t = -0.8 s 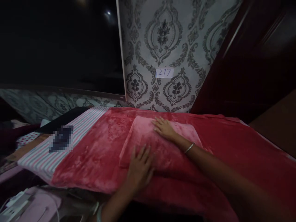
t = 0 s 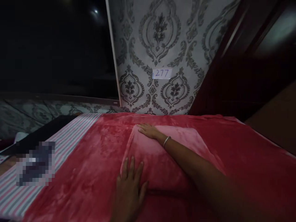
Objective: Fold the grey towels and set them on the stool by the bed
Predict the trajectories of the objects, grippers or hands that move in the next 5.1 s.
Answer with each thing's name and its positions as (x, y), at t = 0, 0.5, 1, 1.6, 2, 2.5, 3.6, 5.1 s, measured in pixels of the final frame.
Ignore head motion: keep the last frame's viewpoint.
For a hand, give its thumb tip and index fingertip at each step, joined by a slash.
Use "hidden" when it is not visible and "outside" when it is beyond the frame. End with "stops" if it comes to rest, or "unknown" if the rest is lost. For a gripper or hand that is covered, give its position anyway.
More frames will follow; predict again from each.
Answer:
left hand: (140, 178)/(142, 161) (140, 175)/(141, 159) (198, 147)/(200, 139) (193, 132)/(191, 127) (189, 132)/(184, 123) (147, 127)/(144, 124) (146, 143)/(148, 135) (195, 143)/(195, 135)
right hand: (138, 130)/(137, 125) (167, 162)/(161, 147) (188, 183)/(182, 162) (188, 186)/(184, 162) (193, 177)/(186, 160) (183, 137)/(183, 130) (144, 188)/(137, 168) (190, 183)/(183, 163)

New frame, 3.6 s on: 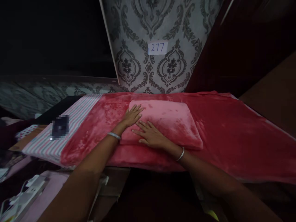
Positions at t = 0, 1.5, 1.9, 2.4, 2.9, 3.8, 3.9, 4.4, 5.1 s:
left hand: (140, 115)/(143, 109) (181, 113)/(183, 108) (181, 108)/(180, 103) (181, 106)/(181, 102) (164, 110)/(165, 105) (148, 108)/(149, 103) (143, 109)/(144, 103) (141, 107)/(142, 103) (139, 125)/(140, 117)
right hand: (137, 141)/(132, 130) (171, 138)/(168, 126) (172, 139)/(169, 126) (172, 138)/(168, 127) (153, 137)/(150, 124) (139, 135)/(133, 125) (130, 139)/(124, 128) (130, 139)/(124, 129) (185, 134)/(182, 124)

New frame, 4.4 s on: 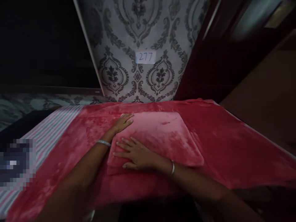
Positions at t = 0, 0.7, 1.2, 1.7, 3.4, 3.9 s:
folded pink-red plush towel: (154, 137) (154, 137) (156, 141) (159, 141) (161, 152) (157, 152)
left hand: (132, 121)/(134, 116) (133, 146)/(133, 134) (121, 148)/(115, 138) (119, 152)/(111, 138) (133, 118)/(129, 115) (145, 130)/(139, 122)
right hand: (123, 169)/(115, 154) (185, 151)/(180, 139) (192, 144)/(192, 133) (197, 146)/(194, 134) (186, 120)/(185, 117) (169, 127)/(169, 121)

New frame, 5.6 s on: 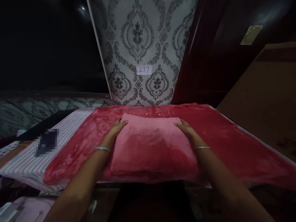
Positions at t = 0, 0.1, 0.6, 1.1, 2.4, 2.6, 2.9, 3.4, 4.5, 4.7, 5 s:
folded pink-red plush towel: (153, 143) (153, 137) (150, 131) stops
left hand: (129, 119)/(126, 116) (128, 115)/(124, 111) (152, 114)/(153, 113) (153, 119)/(155, 116) (176, 121)/(175, 117) (175, 121)/(174, 117) (152, 134)/(152, 126) (138, 150)/(136, 137) (134, 146)/(134, 136) (134, 146)/(134, 136) (126, 126)/(124, 123)
right hand: (174, 122)/(175, 118) (175, 117)/(177, 114) (148, 126)/(146, 120) (148, 135)/(144, 129) (167, 143)/(163, 133) (168, 143)/(164, 134) (165, 134)/(161, 128) (126, 127)/(124, 121) (141, 123)/(141, 116) (154, 123)/(154, 117) (173, 118)/(174, 115)

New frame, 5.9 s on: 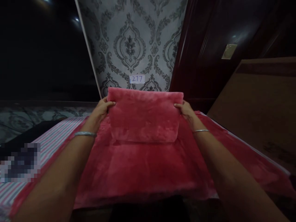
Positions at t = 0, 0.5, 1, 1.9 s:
folded pink-red plush towel: (145, 115) (147, 150) (146, 148) (143, 149)
left hand: (117, 104)/(115, 99) (106, 171)/(109, 163) (132, 157)/(129, 143) (114, 154)/(108, 143)
right hand: (172, 105)/(172, 101) (185, 164)/(182, 157) (163, 156)/(162, 143) (180, 158)/(181, 148)

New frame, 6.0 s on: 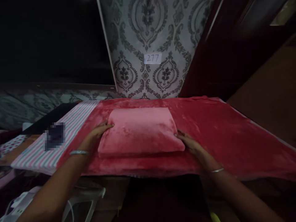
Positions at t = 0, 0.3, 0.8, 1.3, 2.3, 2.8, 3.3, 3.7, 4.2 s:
folded pink-red plush towel: (141, 131) (143, 131) (146, 130) (145, 127) (142, 130) (140, 131) (152, 124) (176, 133) (178, 135)
right hand: (175, 134)/(174, 129) (173, 128)/(170, 125) (173, 146)/(178, 131) (174, 148)/(172, 135) (176, 147)/(174, 138) (173, 127)/(173, 120) (183, 114)/(181, 102) (197, 134)/(194, 126) (166, 142)/(162, 135)

